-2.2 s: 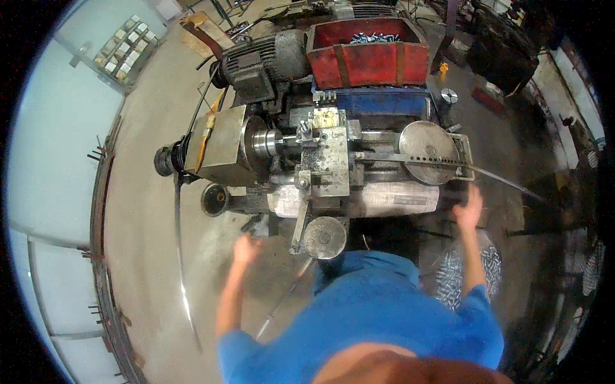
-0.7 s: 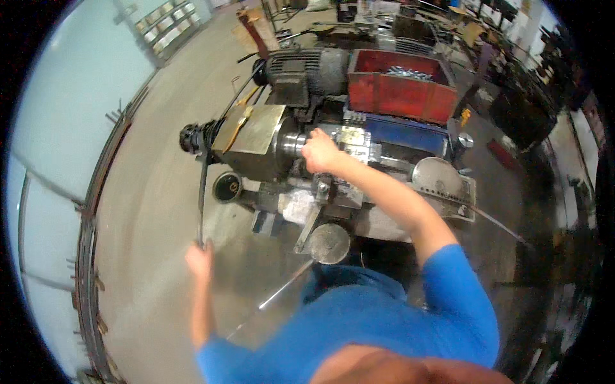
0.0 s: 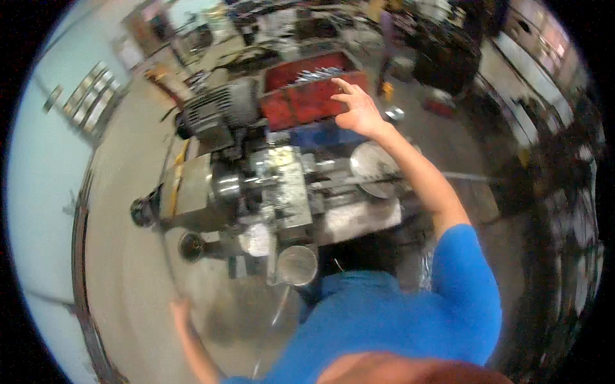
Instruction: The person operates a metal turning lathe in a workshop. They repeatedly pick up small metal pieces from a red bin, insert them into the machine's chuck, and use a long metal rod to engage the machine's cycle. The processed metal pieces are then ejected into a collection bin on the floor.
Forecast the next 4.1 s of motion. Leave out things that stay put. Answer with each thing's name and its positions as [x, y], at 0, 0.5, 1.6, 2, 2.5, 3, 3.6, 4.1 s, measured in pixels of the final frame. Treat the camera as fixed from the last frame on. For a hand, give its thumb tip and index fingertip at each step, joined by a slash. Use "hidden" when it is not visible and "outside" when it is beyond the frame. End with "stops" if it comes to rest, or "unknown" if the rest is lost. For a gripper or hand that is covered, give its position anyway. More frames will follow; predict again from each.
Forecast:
long steel chuck clamping lever: [177, 288] [169, 291] [184, 295] [189, 304] [170, 311] [165, 310] stops
long carriage feed lever with large disc: [446, 176] [446, 176] [446, 176] [446, 176] [446, 176] [446, 176] [448, 173] [425, 223]
left hand: [185, 297]/[183, 296] [182, 292]/[182, 294] [191, 296]/[189, 297] [202, 316]/[197, 319] [172, 324]/[169, 324] [201, 284]/[197, 284] [228, 283]/[222, 276] [283, 317]/[282, 308]
right hand: [343, 116]/[334, 97] [452, 245]/[454, 242] [346, 200]/[329, 189] [256, 193]/[256, 185] [251, 189]/[256, 181] [281, 186]/[272, 175] [454, 182]/[455, 169] [434, 249]/[439, 243]

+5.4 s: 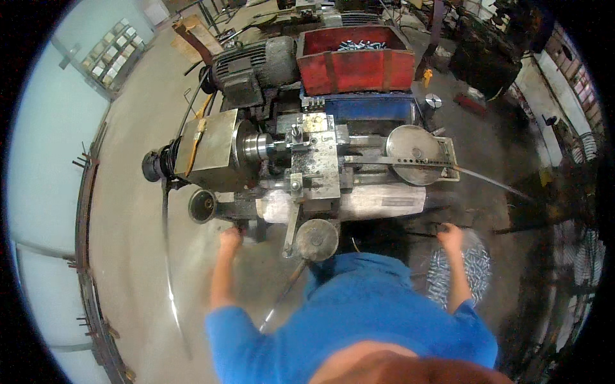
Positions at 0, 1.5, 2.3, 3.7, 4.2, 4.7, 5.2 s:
long steel chuck clamping lever: [167, 264] [187, 262] [168, 260] [189, 277] stops
small metal piece: hidden hidden hidden [354, 198] [319, 196] [296, 167] [280, 146]
left hand: [247, 232]/[237, 233] [195, 265]/[191, 272] [175, 263]/[179, 259] [343, 196]/[362, 207] [315, 194]/[318, 212] [222, 227]/[216, 217] [199, 281]/[193, 280]
right hand: [441, 233]/[444, 224] [284, 152]/[285, 145] [481, 215]/[482, 208] [372, 227]/[354, 210] [337, 226]/[323, 215] [294, 163]/[294, 155] [292, 154]/[289, 149]

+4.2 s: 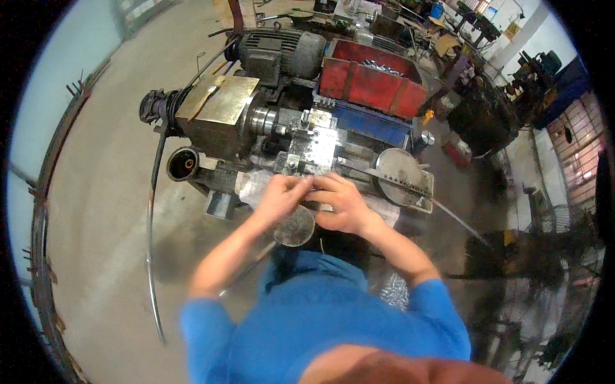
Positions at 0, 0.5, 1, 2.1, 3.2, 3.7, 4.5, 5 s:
long steel chuck clamping lever: [150, 230] [150, 230] [150, 235] [127, 215] stops
long carriage feed lever with large disc: [454, 217] [454, 217] [454, 217] [454, 217] [414, 245] [412, 244] [454, 215] [454, 215]
small metal piece: [311, 181] [294, 151] [281, 129] stops
left hand: [310, 177]/[305, 197] [204, 184]/[200, 174] [157, 238]/[150, 236] [210, 211]/[201, 203] [248, 272]/[250, 261] [241, 272]/[245, 263] [210, 205]/[202, 201] [214, 209]/[207, 206]
right hand: [321, 214]/[311, 199] [293, 146]/[295, 140] [291, 139]/[288, 134] [320, 154]/[309, 134] [412, 277]/[418, 272] [408, 277]/[415, 273] [406, 251]/[415, 240] [410, 229]/[412, 219]

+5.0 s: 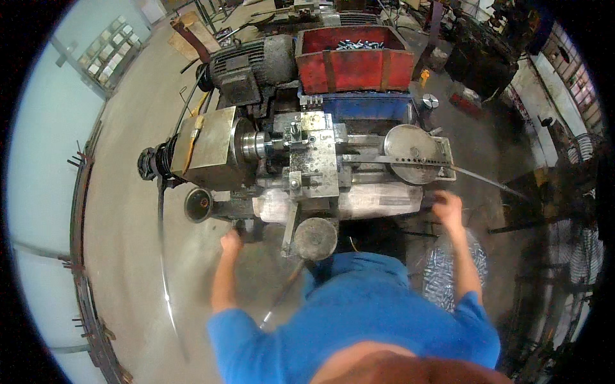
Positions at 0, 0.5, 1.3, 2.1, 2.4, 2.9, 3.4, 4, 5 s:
long steel chuck clamping lever: [161, 264] [163, 264] [178, 251] [164, 248] [165, 249] [168, 251] [189, 276] [189, 276] [187, 271]
small metal piece: hidden hidden hidden hidden hidden [458, 240] [357, 208] [330, 200] [273, 143]
left hand: [243, 234]/[236, 233] [155, 251]/[151, 252] [184, 250]/[183, 251] [178, 246]/[177, 249] [175, 247]/[175, 251] [175, 256]/[168, 252] [338, 201]/[345, 209] [327, 197]/[325, 204] [196, 278]/[190, 281]
right hand: [437, 205]/[436, 193] [281, 152]/[281, 145] [369, 91]/[361, 71] [458, 257]/[460, 256] [458, 251]/[460, 250] [456, 243]/[456, 239] [380, 233]/[366, 217] [341, 229]/[331, 212] [284, 154]/[285, 147]

